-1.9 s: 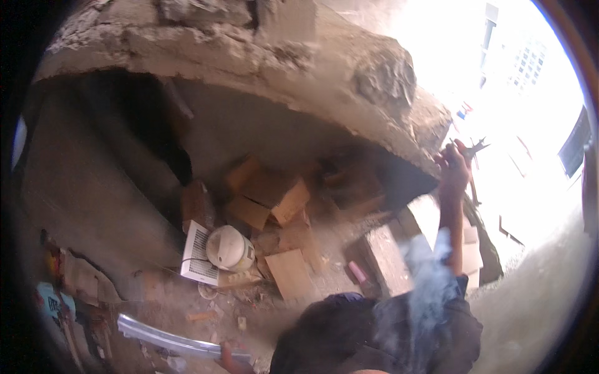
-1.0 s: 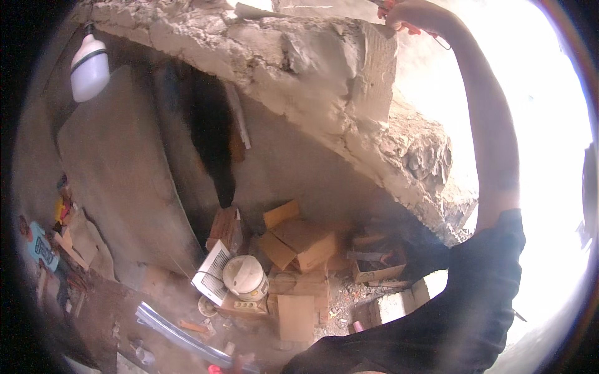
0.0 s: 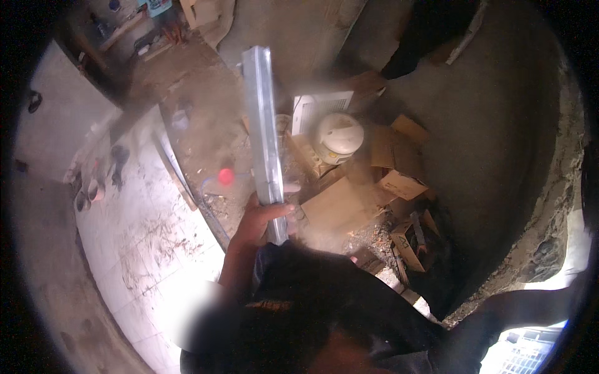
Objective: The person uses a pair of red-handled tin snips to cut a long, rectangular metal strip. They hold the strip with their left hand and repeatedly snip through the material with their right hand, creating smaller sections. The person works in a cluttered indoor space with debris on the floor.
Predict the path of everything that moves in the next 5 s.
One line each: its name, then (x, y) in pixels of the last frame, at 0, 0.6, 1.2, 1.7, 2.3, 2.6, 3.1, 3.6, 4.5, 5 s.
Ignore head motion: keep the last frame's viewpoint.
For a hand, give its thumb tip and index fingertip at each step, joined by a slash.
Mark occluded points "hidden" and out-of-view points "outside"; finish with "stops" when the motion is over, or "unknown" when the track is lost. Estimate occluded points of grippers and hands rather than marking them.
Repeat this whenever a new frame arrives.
long silver metal strip: (266, 145) (211, 145) (155, 170) (141, 174) (164, 165) (168, 174) (166, 192) (165, 189) (167, 177) (191, 164)
red-handled tin snips: (552, 198) (279, 196) (200, 190) (189, 184) (213, 179) (218, 184) (215, 192) (213, 194) (214, 184) (231, 180)
left hand: (289, 207)/(293, 187) (235, 210)/(234, 197) (186, 215)/(186, 209) (176, 203)/(175, 203) (195, 201)/(194, 199) (196, 203)/(196, 207) (200, 206)/(206, 211) (194, 217)/(196, 221) (194, 210)/(195, 212) (219, 211)/(217, 214)
right hand: (568, 189)/(581, 166) (277, 199)/(265, 173) (208, 193)/(206, 185) (196, 179)/(190, 177) (221, 179)/(217, 177) (224, 186)/(221, 180) (220, 193)/(218, 188) (213, 195)/(211, 191) (215, 190)/(215, 183) (233, 183)/(229, 180)

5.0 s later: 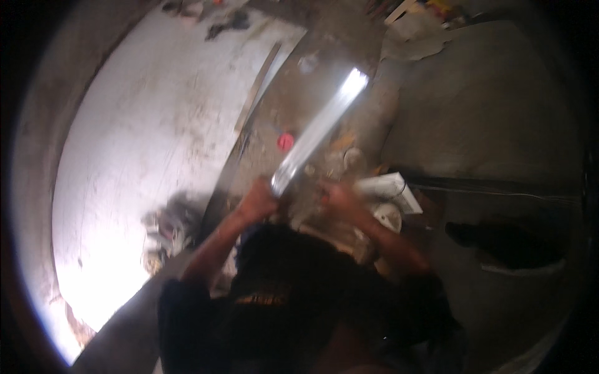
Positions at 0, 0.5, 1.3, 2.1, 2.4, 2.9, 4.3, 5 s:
long silver metal strip: (312, 138) (334, 151) (353, 190) (321, 103) (329, 79) (346, 85) (301, 111) (288, 110)
red-handled tin snips: (320, 191) (320, 203) hidden (328, 167) (332, 145) (336, 137) (301, 165) (300, 166)
left hand: (286, 201)/(278, 197) (293, 199)/(287, 185) (314, 198)/(322, 180) (302, 158)/(301, 156) (309, 135)/(306, 135) (309, 125)/(295, 112) (268, 150)/(257, 139) (270, 170)/(271, 167)
right hand: (321, 196)/(317, 187) (313, 206)/(314, 197) (314, 226)/(313, 233) (322, 174)/(328, 166) (332, 158)/(337, 141) (336, 147)/(341, 142) (298, 168)/(305, 167) (298, 171)/(302, 164)

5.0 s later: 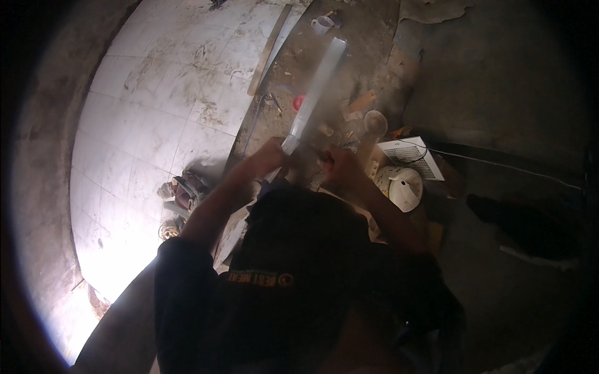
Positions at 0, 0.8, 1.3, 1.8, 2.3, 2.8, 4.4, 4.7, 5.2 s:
long silver metal strip: (308, 106) (307, 104) (314, 105) (316, 106) (279, 96) (306, 78) (308, 91) (297, 102) (272, 126)
red-handled tin snips: (323, 157) (322, 157) (320, 156) (322, 154) (338, 163) (355, 174) (318, 148) (308, 154) (302, 168)
left hand: (296, 166)/(296, 161) (293, 171)/(294, 167) (289, 158)/(278, 150) (300, 163)/(292, 158) (285, 153)/(297, 151) (310, 137)/(302, 129) (276, 144)/(265, 132) (274, 153)/(261, 143) (280, 187)/(276, 185)
right hand: (322, 162)/(325, 154) (323, 168)/(325, 150) (319, 163)/(322, 154) (322, 163)/(321, 150) (341, 189)/(335, 192) (352, 183)/(352, 164) (316, 153)/(323, 149) (313, 158)/(320, 157) (306, 173)/(310, 167)

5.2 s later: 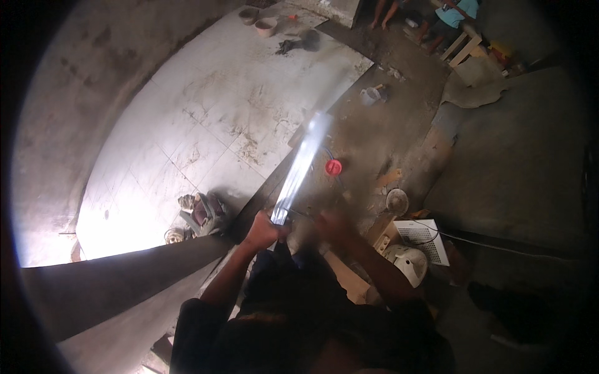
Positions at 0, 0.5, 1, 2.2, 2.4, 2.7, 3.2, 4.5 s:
long silver metal strip: (298, 172) (229, 151) (173, 141) (163, 149) (171, 144) (180, 138) (190, 143) (212, 133)
red-handled tin snips: (314, 217) (303, 206) (259, 183) (203, 171) (207, 169) (214, 165) (230, 171) (234, 166)
left hand: (289, 226)/(286, 223) (244, 196)/(246, 187) (182, 192)/(197, 182) (176, 193)/(181, 185) (183, 190)/(187, 185) (188, 183)/(189, 182) (197, 186)/(198, 184) (209, 177)/(202, 172)
right hand: (316, 222)/(321, 219) (299, 213)/(300, 215) (259, 202)/(258, 189) (206, 179)/(216, 172) (209, 174)/(220, 169) (216, 170)/(219, 165) (229, 179)/(229, 170) (234, 172)/(244, 170)

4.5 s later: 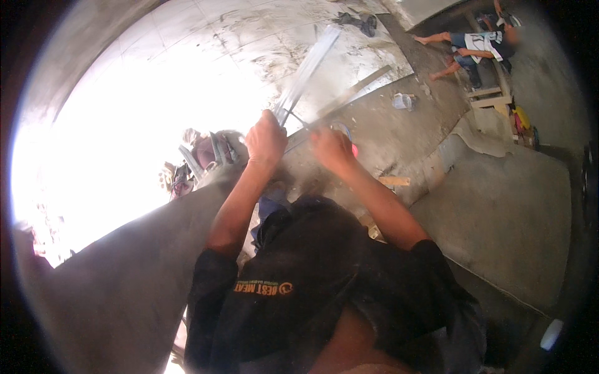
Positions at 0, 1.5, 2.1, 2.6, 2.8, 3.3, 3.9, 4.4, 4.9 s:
long silver metal strip: (299, 82) (357, 120) (354, 113) (357, 120) (364, 118) (365, 123) (365, 142) (358, 141) (358, 135)
red-handled tin snips: (310, 129) (370, 162) (378, 158) (372, 160) (373, 160) (369, 170) (379, 174) (370, 178) (367, 184)
left hand: (274, 130)/(266, 121) (348, 169)/(349, 161) (350, 156)/(351, 157) (356, 171)/(351, 161) (358, 169)/(352, 161) (348, 173)/(334, 165) (365, 192)/(360, 171) (354, 190)/(345, 180) (336, 183)/(327, 175)
right hand: (310, 136)/(318, 138) (369, 170)/(371, 167) (382, 166)/(384, 164) (376, 168)/(378, 165) (376, 167)/(376, 162) (370, 176)/(371, 171) (383, 185)/(382, 177) (376, 186)/(374, 179) (370, 189)/(370, 181)

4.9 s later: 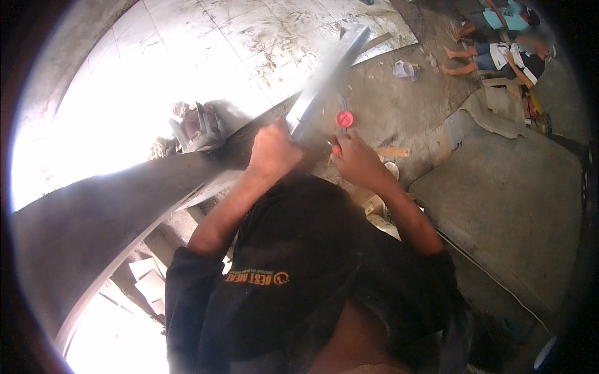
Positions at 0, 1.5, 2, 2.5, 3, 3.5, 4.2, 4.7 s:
long silver metal strip: (319, 88) (318, 108) (318, 124) (319, 136) (311, 127) (310, 134) (287, 123) (311, 175)
red-handled tin snips: (332, 144) (325, 156) (316, 172) (313, 178) (314, 173) (307, 176) (327, 161) (335, 144)
left hand: (293, 142)/(284, 133) (303, 162)/(289, 151) (293, 170)/(283, 159) (284, 169)/(277, 156) (285, 175)/(274, 164) (277, 175)/(277, 161) (268, 167)/(264, 166) (264, 196)/(269, 191)
right hand: (335, 149)/(338, 141) (321, 159)/(325, 152) (310, 182)/(317, 177) (307, 186)/(315, 181) (311, 178)/(316, 171) (308, 185)/(311, 179) (324, 163)/(328, 150) (333, 151)/(337, 138)

